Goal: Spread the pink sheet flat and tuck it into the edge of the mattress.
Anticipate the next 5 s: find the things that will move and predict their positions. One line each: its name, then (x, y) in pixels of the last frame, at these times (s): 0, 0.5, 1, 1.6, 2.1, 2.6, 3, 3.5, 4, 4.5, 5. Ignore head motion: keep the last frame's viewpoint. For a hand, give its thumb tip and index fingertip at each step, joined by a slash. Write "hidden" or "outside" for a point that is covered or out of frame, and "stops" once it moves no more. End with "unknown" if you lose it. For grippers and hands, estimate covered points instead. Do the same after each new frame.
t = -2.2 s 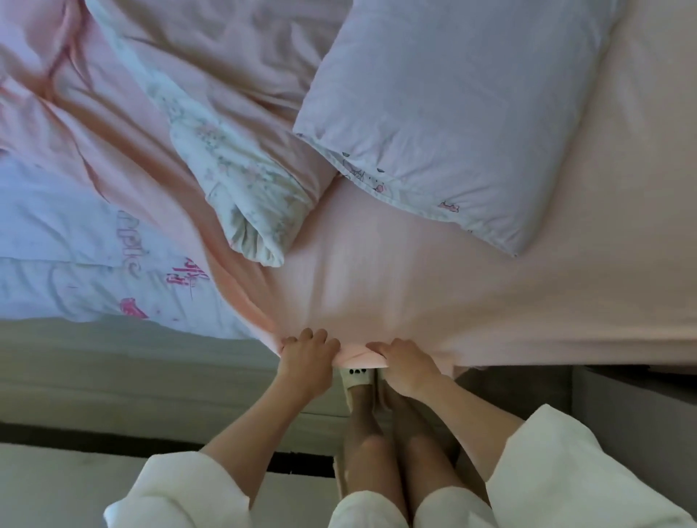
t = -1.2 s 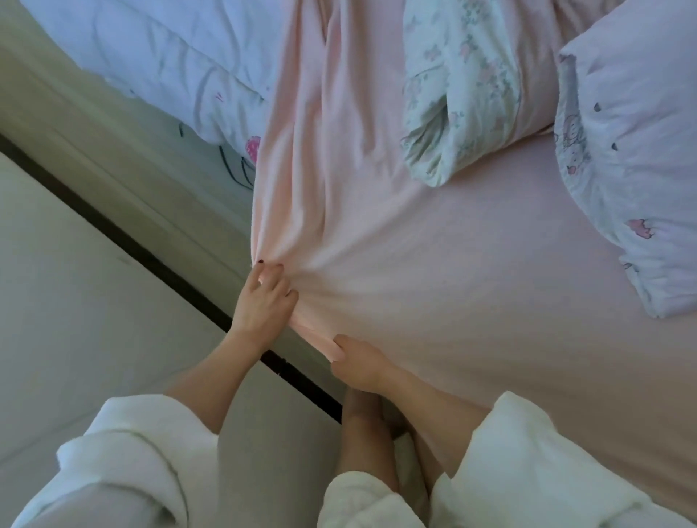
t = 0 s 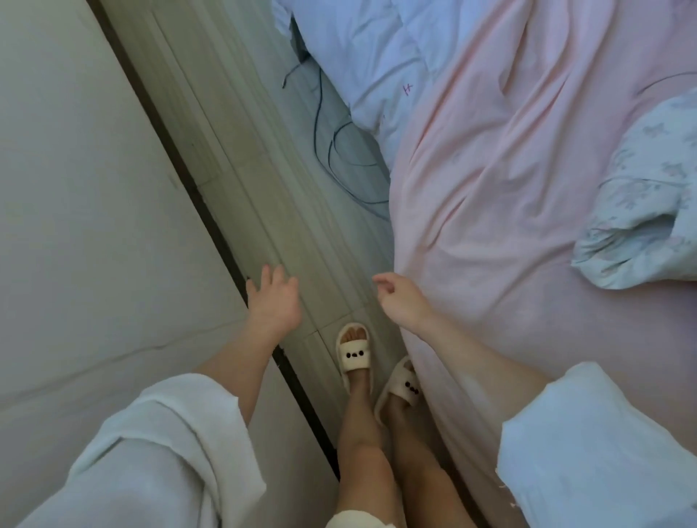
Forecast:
pink bed sheet: (523, 229) (523, 229) (523, 229) (581, 22) outside outside outside outside outside outside outside
left hand: (289, 303)/(290, 281) (366, 188)/(370, 181) (438, 61)/(440, 61) (475, 49)/(477, 74) outside outside outside outside outside outside outside
right hand: (380, 289)/(372, 277) (460, 175)/(447, 161) (502, 110)/(505, 83) (519, 60)/(504, 64) outside outside outside outside outside outside outside

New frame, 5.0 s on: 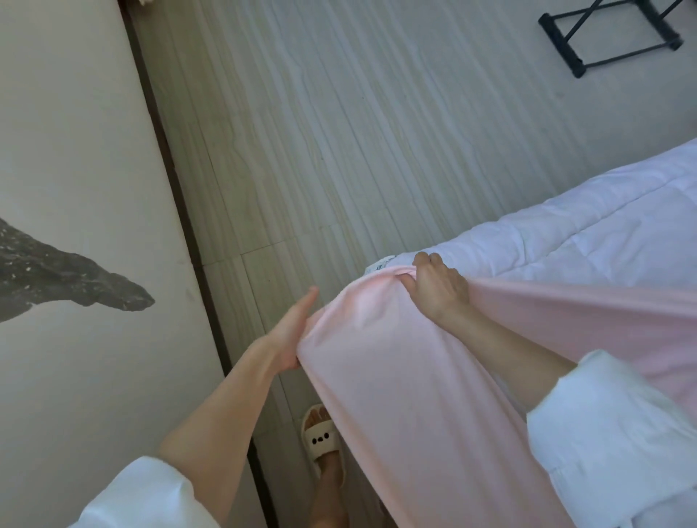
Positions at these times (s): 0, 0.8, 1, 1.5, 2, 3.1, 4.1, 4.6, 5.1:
pink bed sheet: (457, 392) (467, 375) (474, 367) (461, 365) (492, 336) (397, 159) (389, 234) (482, 210) (482, 210)
left hand: (321, 288)/(353, 311) (345, 288)/(339, 287) (374, 255)/(373, 251) (268, 237)/(281, 241) (369, 252)/(337, 212) (269, 109)/(277, 114) (305, 207)/(296, 208) (308, 161)/(305, 165) (444, 95)/(442, 105)
right hand: (402, 271)/(420, 267) (395, 233)/(384, 238) (379, 202)/(363, 202) (453, 239)/(451, 231) (377, 209)/(368, 200) (311, 85)/(305, 98) (330, 202)/(324, 195) (349, 181)/(344, 184) (494, 184)/(481, 187)

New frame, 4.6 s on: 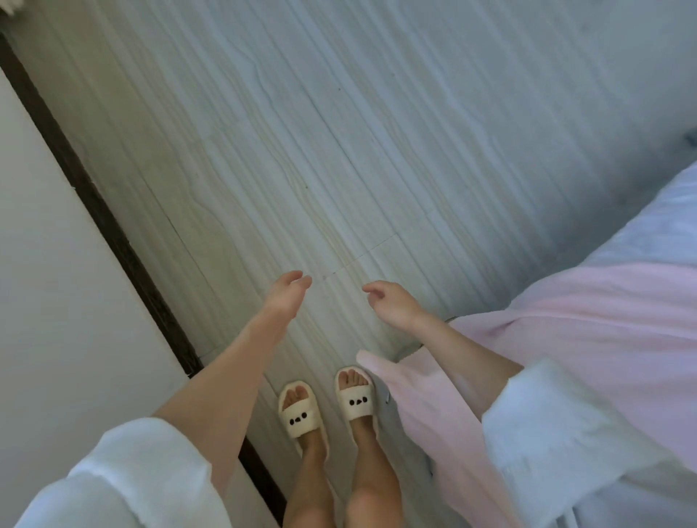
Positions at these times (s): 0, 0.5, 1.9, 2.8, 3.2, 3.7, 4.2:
pink bed sheet: (588, 348) (588, 348) (638, 523) outside outside outside outside
left hand: (307, 276)/(302, 270) (593, 310)/(565, 287) outside outside outside outside outside
right hand: (371, 294)/(362, 288) outside/(649, 424) outside outside outside outside outside

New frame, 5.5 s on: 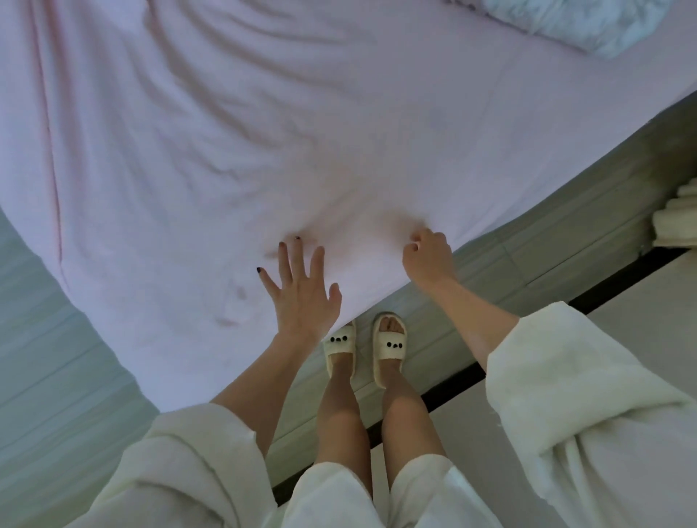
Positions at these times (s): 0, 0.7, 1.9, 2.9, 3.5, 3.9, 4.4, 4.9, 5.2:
pink bed sheet: (316, 152) (440, 90) (461, 93) (574, 77) outside outside outside outside outside
left hand: (333, 283)/(316, 247) (515, 175)/(524, 113) (502, 189)/(486, 134) (633, 110)/(642, 71) outside outside outside outside outside
right hand: (416, 244)/(413, 237) (537, 152)/(533, 107) (582, 122)/(543, 129) outside outside outside outside outside outside

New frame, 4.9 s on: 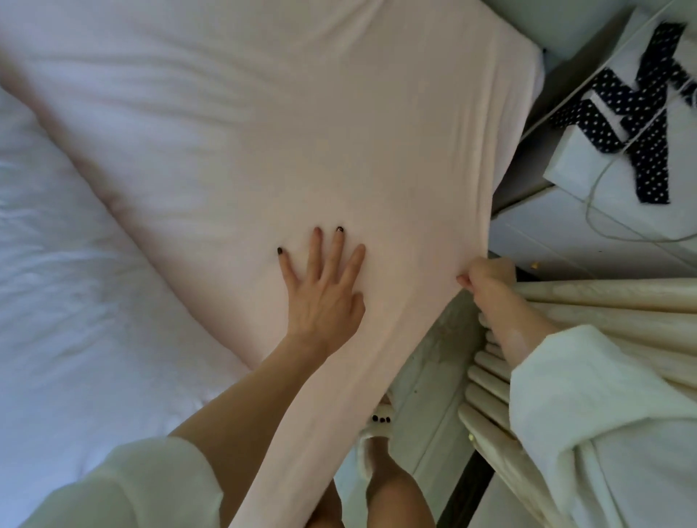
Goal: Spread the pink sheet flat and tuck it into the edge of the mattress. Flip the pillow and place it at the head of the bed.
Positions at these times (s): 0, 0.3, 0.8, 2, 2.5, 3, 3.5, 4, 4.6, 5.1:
pink bed sheet: (316, 174) (306, 131) (301, 131) (300, 123) (296, 123) (293, 131) (285, 132) (253, 92) stops
white cartoon-print pillow with a bow on the back: (71, 327) (71, 327) (71, 327) (71, 327) (71, 327) (71, 327) (71, 327) (71, 327) (71, 327) outside
left hand: (355, 295)/(351, 254) (398, 215)/(395, 167) (434, 170)/(422, 127) (454, 129)/(440, 81) (442, 144)/(432, 93) (440, 145)/(432, 93) (449, 133)/(437, 86) (364, 112)/(342, 72) outside outside
right hand: (468, 266)/(467, 267) (489, 220)/(483, 219) (505, 167)/(496, 166) (535, 115)/(524, 115) (533, 100)/(525, 104) (544, 98)/(534, 103) (535, 84)/(526, 96) (475, 99)/(459, 115) (115, 256)/(117, 266) outside

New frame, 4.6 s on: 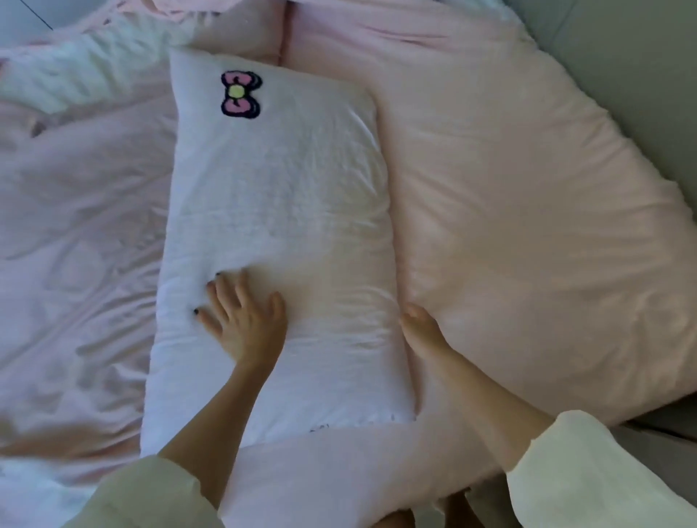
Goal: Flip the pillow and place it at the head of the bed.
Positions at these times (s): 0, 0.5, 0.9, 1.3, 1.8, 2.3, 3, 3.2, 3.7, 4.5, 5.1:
pink bed sheet: (490, 240) (490, 240) (490, 240) (490, 240) (490, 240) (490, 240) (490, 240) (490, 240) (490, 240) (338, 274) (367, 315)
white cartoon-print pillow with a bow on the back: (281, 245) (293, 247) (319, 232) (445, 207) (487, 226) (479, 221) (544, 204) (554, 202) (564, 195) (529, 199) (529, 199)
left hand: (273, 297)/(241, 273) (217, 275)/(167, 251) (243, 205)/(252, 189) (446, 144)/(460, 143) (472, 227)/(429, 231) (442, 207)/(434, 234) (527, 223)/(500, 227) (535, 224)/(513, 219) (543, 227)/(516, 195) (346, 309)/(326, 285) (366, 486)/(356, 448)
right hand: (398, 312)/(389, 314) (325, 286)/(336, 270) (336, 221)/(338, 215) (555, 156)/(535, 178) (646, 230)/(643, 226) (618, 193)/(624, 205) outside outside (614, 216)/(612, 191) (369, 303)/(361, 276) (402, 463)/(400, 435)

